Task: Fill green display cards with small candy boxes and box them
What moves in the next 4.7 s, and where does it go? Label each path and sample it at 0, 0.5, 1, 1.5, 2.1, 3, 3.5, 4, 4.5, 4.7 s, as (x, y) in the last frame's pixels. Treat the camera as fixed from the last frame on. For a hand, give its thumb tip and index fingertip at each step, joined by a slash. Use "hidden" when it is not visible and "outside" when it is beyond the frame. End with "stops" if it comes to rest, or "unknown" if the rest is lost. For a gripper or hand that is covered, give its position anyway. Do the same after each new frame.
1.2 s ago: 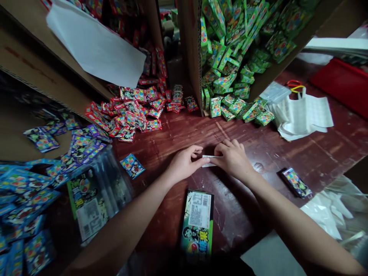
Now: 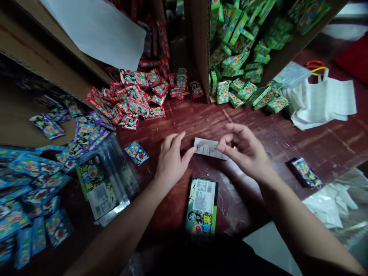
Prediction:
green display card pouch: (202, 206) (203, 223) (203, 234) (182, 188) (195, 252) (188, 268) (188, 272) outside outside outside
left hand: (195, 152)/(193, 144) (198, 191)/(201, 190) (201, 200)/(203, 197) (161, 203)/(146, 179) (192, 234)/(186, 210) (179, 226)/(179, 223) (181, 237)/(179, 233) (169, 254)/(174, 243) outside/(136, 268) outside/(131, 268)
right hand: (220, 151)/(222, 131) (216, 194)/(213, 167) (212, 200)/(213, 175) (230, 215)/(249, 180) (216, 230)/(231, 199) (197, 235)/(212, 184) (199, 252)/(197, 234) (184, 253)/(179, 242) outside outside

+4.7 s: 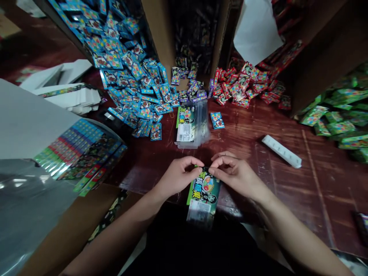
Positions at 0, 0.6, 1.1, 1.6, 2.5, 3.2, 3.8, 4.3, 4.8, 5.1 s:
green display card pouch: (203, 198) (160, 177) (141, 167) stops
green display card pouch: (186, 125) (182, 125) (186, 150) (213, 174) (222, 158) stops
blue candy packet: (217, 120) (217, 120) (217, 120) (217, 120) (217, 120) (263, 167) (263, 173) (266, 169) (240, 152) (242, 152)
purple candy packet: hidden hidden hidden hidden hidden (242, 146) (253, 169) (251, 167) stops
left hand: (202, 170)/(204, 168) (156, 154)/(158, 149) (191, 140)/(192, 141) (220, 175)/(222, 173) (201, 105)/(203, 95) (246, 133)/(250, 132) (260, 181)/(273, 156) (265, 175)/(279, 154) (234, 158)/(252, 141) (273, 99)/(281, 93)
right hand: (211, 169)/(212, 171) (190, 154)/(186, 138) (203, 185)/(194, 168) (227, 162)/(232, 165) (222, 130)/(225, 118) (262, 160)/(269, 163) (262, 177)/(277, 163) (327, 182)/(335, 176) (327, 131)/(339, 116) (317, 111)/(321, 99)

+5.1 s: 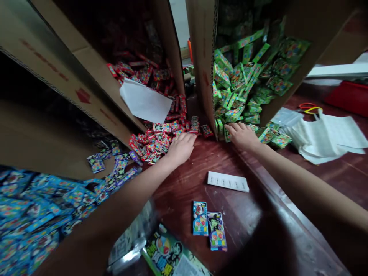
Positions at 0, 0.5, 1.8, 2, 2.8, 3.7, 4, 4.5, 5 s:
green display card pouch: (173, 257) (173, 257) (184, 265) outside outside (189, 275) (190, 272) (195, 266) (198, 264)
blue candy packet: (200, 218) (200, 218) (200, 218) (200, 218) (207, 237) hidden hidden hidden hidden
purple candy packet: (217, 231) (217, 231) (217, 231) (220, 230) (222, 240) (221, 261) (220, 265) hidden hidden
small green candy box: (228, 133) (270, 205) hidden hidden (256, 240) hidden hidden (243, 264) (236, 257)
red candy packet: hidden (213, 132) (253, 237) (237, 243) hidden (232, 268) (230, 270) (225, 257) (225, 259)
left hand: (193, 147)/(196, 138) (207, 151)/(216, 143) outside/(212, 271) outside outside/(180, 259) outside/(196, 247) outside/(199, 247) outside/(200, 242) outside/(205, 240)
right hand: (230, 135)/(226, 125) (276, 225)/(271, 222) outside/(245, 223) outside/(217, 220) (215, 266)/(206, 236) outside/(213, 254) outside/(210, 246) outside/(224, 245) outside/(228, 238)

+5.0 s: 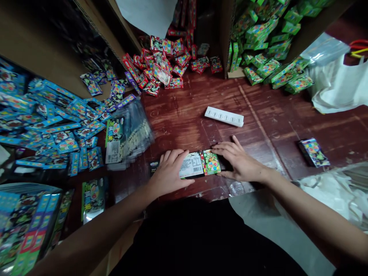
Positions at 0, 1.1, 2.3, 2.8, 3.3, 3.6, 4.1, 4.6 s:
white sticker label strip: (224, 117) (224, 117) (224, 117) (222, 115) (215, 112) (213, 115) (210, 114) (211, 112)
green display card pouch: (181, 166) (197, 168) (196, 164) (195, 160) stops
left hand: (191, 180)/(189, 152) (190, 145)/(192, 141) (191, 141)/(193, 142) (215, 113)/(220, 102) (213, 101)/(209, 98) (205, 95)/(201, 106) (202, 96)/(200, 105) (197, 116)/(194, 108)
right hand: (217, 176)/(209, 151) (210, 146)/(207, 142) (207, 140)/(206, 143) (228, 117)/(230, 110) (233, 103)/(232, 108) (233, 99)/(231, 112) (239, 93)/(236, 94) (230, 108)/(235, 88)

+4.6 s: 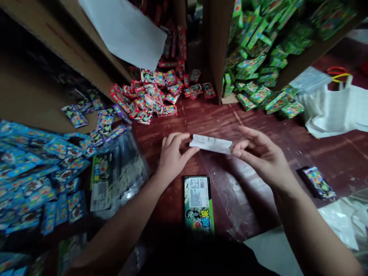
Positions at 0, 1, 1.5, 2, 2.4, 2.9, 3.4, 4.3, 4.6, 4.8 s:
green display card pouch: (198, 205) (199, 218) (204, 194) (210, 235) (208, 232) (209, 241) (213, 251) outside outside outside
green display card pouch: hidden hidden hidden hidden hidden hidden (96, 212) (83, 210) (101, 214) (123, 199)
left hand: (197, 152)/(193, 142) (197, 193)/(194, 186) (186, 215)/(179, 193) (205, 228)/(202, 200) (198, 204)/(199, 193) (205, 208)/(206, 206) (211, 220)/(210, 215) outside (82, 262)/(80, 241) (125, 203)/(103, 188)
right hand: (235, 153)/(237, 129) (203, 191)/(203, 162) (237, 197)/(257, 173) (227, 215)/(240, 179) (225, 212)/(242, 178) (224, 209)/(236, 170) (223, 227)/(219, 221) (109, 237)/(91, 215) (132, 219)/(125, 220) (142, 216)/(136, 213)

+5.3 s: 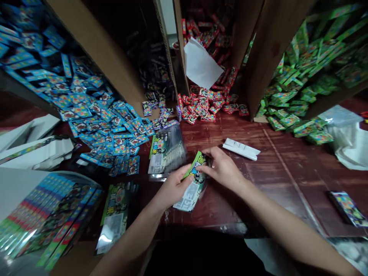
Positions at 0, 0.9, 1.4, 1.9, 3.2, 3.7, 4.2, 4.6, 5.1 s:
green display card pouch: (193, 182) (203, 192) (200, 179) stops
blue candy packet: hidden hidden hidden (148, 137) (224, 180) (230, 190) (226, 192) stops
purple candy packet: hidden hidden hidden (168, 126) (255, 191) (245, 193) stops
red candy packet: hidden hidden hidden hidden hidden hidden hidden (220, 103) (286, 182)
small green candy box: hidden hidden hidden hidden (273, 121) (273, 121) (273, 121) (273, 117) (293, 188)
left hand: (196, 177)/(201, 165) (192, 177)/(193, 175) (145, 134)/(146, 130) (142, 142)/(145, 130) (238, 194)/(246, 173) (246, 205)/(248, 174) (226, 133)/(228, 123) (219, 112)/(224, 109) (286, 177)/(286, 173)
right hand: (198, 167)/(201, 155) (207, 178)/(208, 184) (179, 131)/(175, 124) (171, 130)/(166, 113) (270, 206)/(274, 182) (261, 206)/(257, 175) (271, 123)/(275, 112) (279, 109)/(282, 109) (309, 176)/(299, 171)

